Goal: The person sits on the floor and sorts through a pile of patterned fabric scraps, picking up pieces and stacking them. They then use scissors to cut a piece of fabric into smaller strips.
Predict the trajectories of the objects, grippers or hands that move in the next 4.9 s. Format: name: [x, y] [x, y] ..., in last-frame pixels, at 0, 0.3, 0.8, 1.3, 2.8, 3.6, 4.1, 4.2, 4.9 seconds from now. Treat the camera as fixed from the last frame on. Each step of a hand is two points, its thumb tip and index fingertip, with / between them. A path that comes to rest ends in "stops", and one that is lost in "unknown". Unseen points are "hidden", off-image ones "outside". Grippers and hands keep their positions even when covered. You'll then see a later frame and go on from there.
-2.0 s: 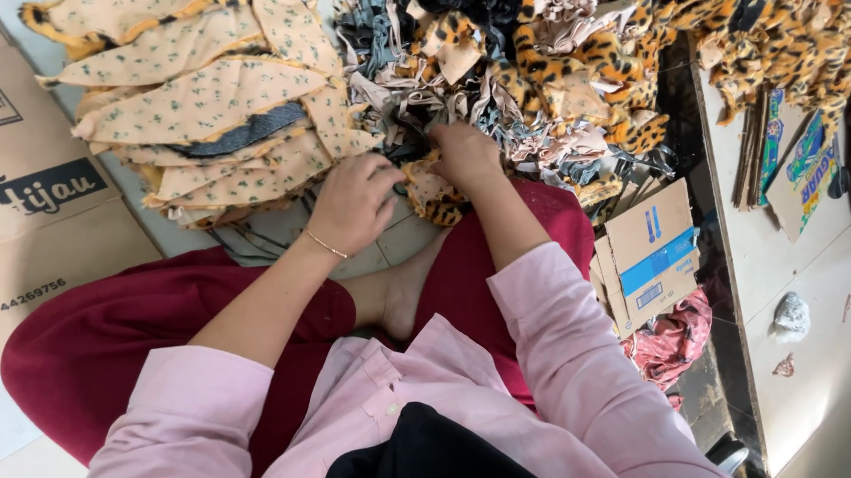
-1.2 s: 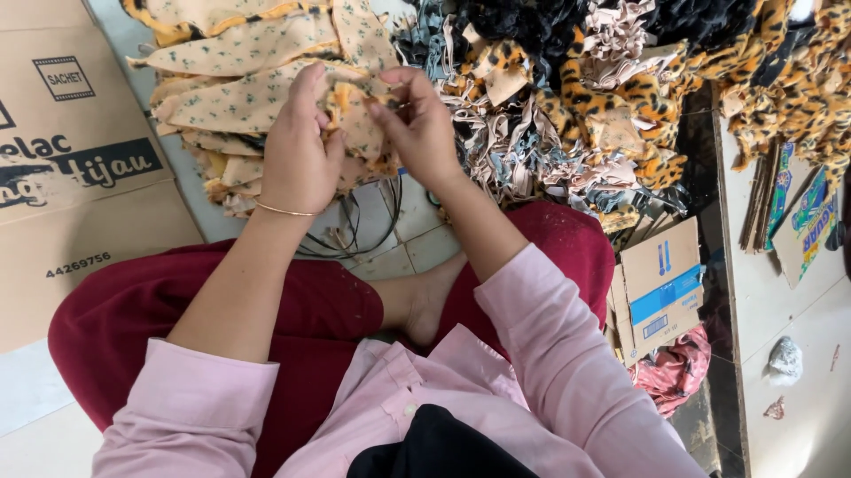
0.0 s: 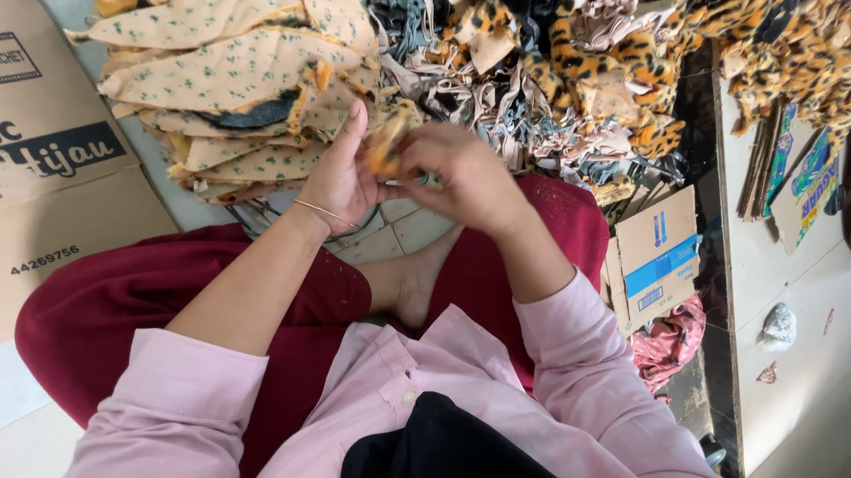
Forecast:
tapered floral-backed leopard fur piece: [390, 137] [360, 114] [245, 102] [224, 128] [228, 130] [233, 121] stops
irregular cream-backed leopard fur scrap: [484, 37] [484, 37] [484, 37] [484, 37] [484, 37] [481, 35] [488, 151] [485, 151] [439, 110]
left hand: [376, 106]/[412, 133] [373, 150]/[384, 126] [227, 139]/[220, 88] [200, 149]/[185, 139] [213, 119]/[205, 88] [380, 154]/[387, 135] [466, 162]/[442, 126] [503, 163]/[463, 119] [425, 125]/[408, 109]
right hand: [399, 184]/[403, 170] [401, 121]/[422, 60] [277, 107]/[284, 53] [263, 107]/[275, 77] [239, 114]/[229, 81] [495, 54]/[504, 37] [509, 137]/[521, 106] [500, 146]/[512, 111] [413, 169]/[425, 152]

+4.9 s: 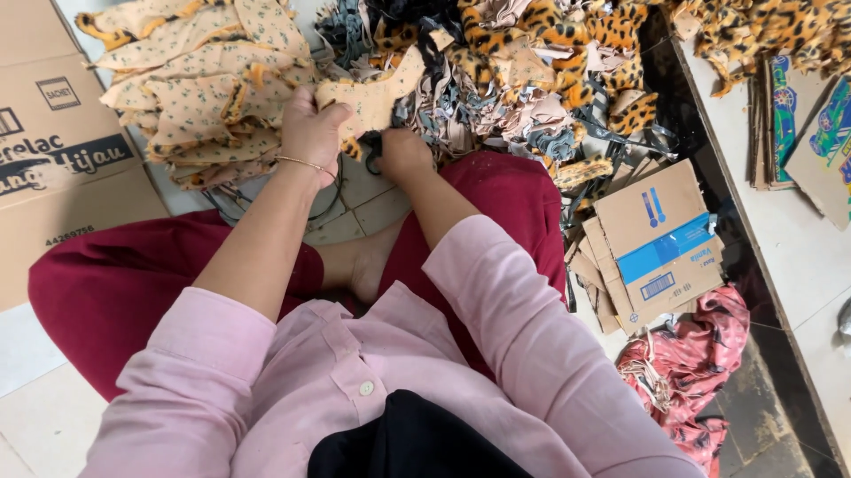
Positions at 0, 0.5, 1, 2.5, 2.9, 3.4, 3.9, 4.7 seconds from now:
black-handled scissors: [376, 149] [404, 146] [425, 138] [398, 106] [396, 109] [411, 94] [435, 84] [440, 84]
irregular cream-backed leopard fur scrap: [370, 97] [369, 79] [359, 55] [376, 75] [376, 79] [379, 93] [392, 111] [392, 119]
left hand: [350, 106]/[333, 94] [340, 47]/[306, 39] [340, 58]/[291, 14] [379, 99]/[346, 72] [385, 107]/[345, 68] [393, 119]/[370, 93] [390, 98]/[378, 97] [387, 129]/[386, 124]
right hand: [376, 163]/[387, 149] [411, 160]/[405, 159] [423, 157]/[426, 152] [406, 128]/[402, 125] [402, 128]/[399, 123] [404, 108]/[403, 101] [401, 108]/[421, 78] [413, 88]/[430, 58]

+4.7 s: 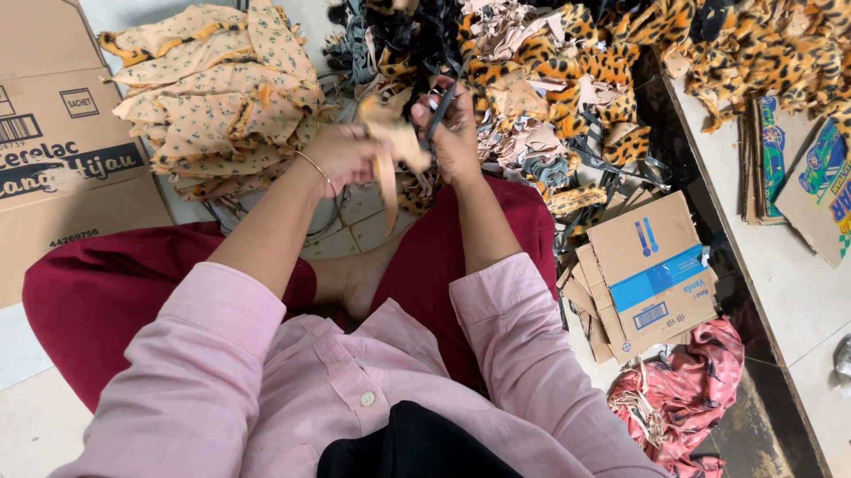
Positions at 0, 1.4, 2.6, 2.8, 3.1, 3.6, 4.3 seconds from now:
black-handled scissors: [440, 106] [395, 112] [383, 111] [384, 111] [385, 115] [389, 115] [420, 94]
irregular cream-backed leopard fur scrap: [392, 137] [362, 52] [353, 54] [352, 53] [354, 55] [357, 60] [353, 70]
left hand: [387, 146]/[386, 142] [373, 61]/[363, 85] [361, 63]/[347, 81] [360, 62]/[347, 80] [366, 61]/[350, 80] [373, 69]/[356, 84] [369, 82]/[351, 94]
right hand: [414, 109]/[432, 82] [380, 137]/[376, 133] [366, 146]/[375, 122] [365, 145]/[381, 136] [366, 146]/[374, 131] [369, 144]/[379, 133] [393, 118]/[401, 113]

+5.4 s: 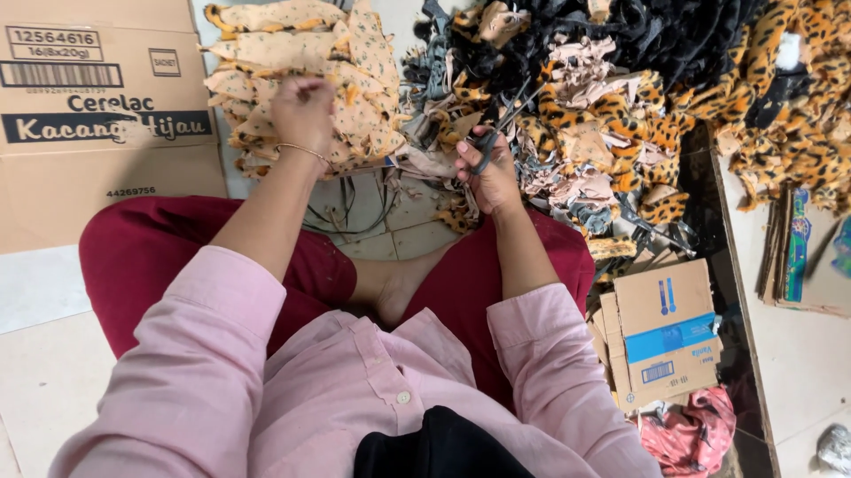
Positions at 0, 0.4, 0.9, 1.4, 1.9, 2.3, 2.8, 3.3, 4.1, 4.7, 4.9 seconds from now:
black-handled scissors: [495, 133] [483, 135] [484, 138] [484, 133] [482, 134] [512, 132] [483, 133] [478, 136] [481, 139] [479, 144] [474, 142]
narrow leopard fur strip: hidden hidden [440, 127] [463, 125] [467, 82] [460, 74] [466, 119] [465, 125] [364, 76] [329, 68] hidden
left hand: [331, 85]/[324, 80] [348, 102]/[322, 57] [435, 173]/[433, 166] [442, 164]/[443, 150] [454, 83]/[456, 91] [430, 68]/[446, 63] [431, 129]/[435, 132] [430, 142]/[432, 147] [387, 98]/[408, 96] [298, 62]/[336, 54] [272, 65]/[309, 58]
right hand: [460, 144]/[476, 132] [449, 156]/[469, 146] [450, 160]/[475, 152] [458, 159]/[477, 149] [456, 152]/[464, 145] [489, 146]/[483, 142] [478, 135]/[461, 149] [465, 152]/[461, 148] [464, 152]/[464, 153] [459, 157]/[461, 158] [457, 158]/[458, 159]

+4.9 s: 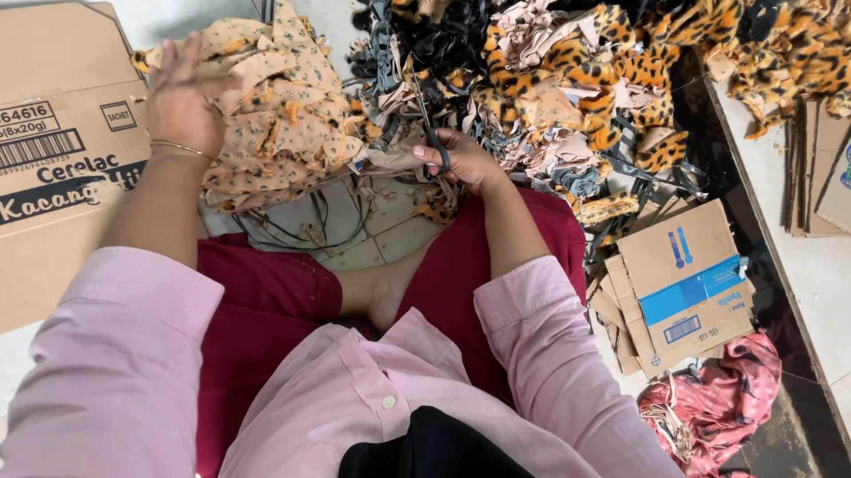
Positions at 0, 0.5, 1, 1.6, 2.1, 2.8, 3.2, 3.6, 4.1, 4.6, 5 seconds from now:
black-handled scissors: [429, 130] [442, 119] [466, 78] [465, 86] [463, 93] [421, 132] [420, 132] [417, 134] [414, 135] [414, 129] [434, 132]
wide peach-backed leopard fur piece: [547, 104] [547, 104] [547, 106] [519, 68] [399, 94] [377, 103] [381, 118] [384, 121] [379, 122] [383, 134] [319, 85]
left hand: [206, 100]/[240, 85] [302, 80]/[297, 67] [519, 101]/[510, 110] [493, 55]/[489, 43] [413, 74]/[389, 45] [394, 88]/[377, 47] [397, 106]/[380, 55] [405, 110]/[385, 56] [399, 114]/[378, 53] [396, 131]/[384, 78] [316, 61]/[304, 55]
right hand: [414, 151]/[419, 151] [420, 132]/[426, 139] [458, 122]/[451, 119] [444, 123]/[439, 110] [444, 109]/[436, 110] [408, 162]/[404, 147] [408, 163]/[409, 153] [405, 165]/[408, 154] [402, 169]/[407, 155] [402, 162]/[407, 148] [411, 142]/[417, 152]

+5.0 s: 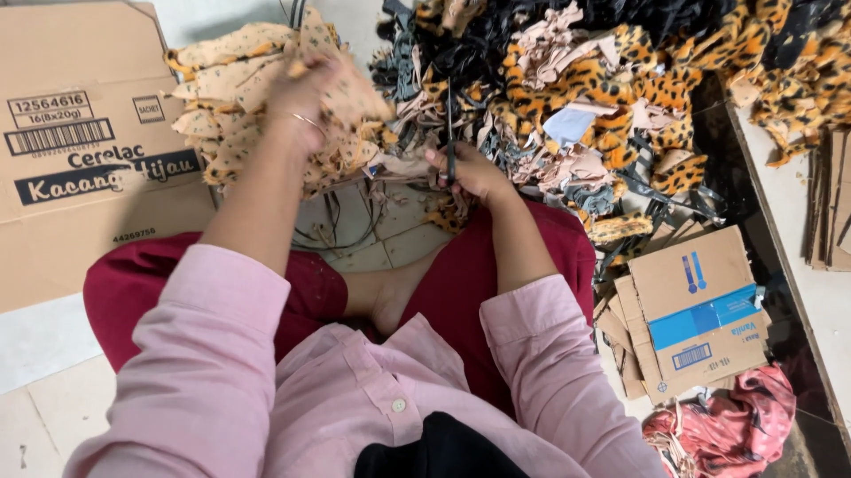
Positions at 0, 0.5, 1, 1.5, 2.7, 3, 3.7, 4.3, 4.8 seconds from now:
black-handled scissors: [449, 139] [449, 138] [448, 144] [447, 145] [534, 95] [549, 125] [506, 128] [466, 134] [457, 119]
wide peach-backed leopard fur piece: [339, 88] [180, 48] [215, 58] [242, 62] hidden hidden hidden hidden hidden
orange black-spotted fur piece: [585, 80] [585, 80] [585, 80] [585, 80] [585, 80] [585, 80] [455, 34] [286, 59] [383, 157]
left hand: [338, 64]/[327, 58] [180, 57]/[169, 48] [202, 93]/[172, 40] [299, 89]/[271, 52] [527, 88]/[530, 103] [547, 101]/[524, 119] [479, 29]/outside [285, 77]/outside [358, 187]/[369, 129]
right hand: [426, 148]/[431, 158] [424, 153]/[435, 159] [424, 159]/[435, 164] [424, 163]/[434, 165] [540, 101]/[504, 105] [527, 143]/[518, 151] [505, 163]/[480, 158] [455, 151]/[444, 150] [419, 134]/[435, 119]

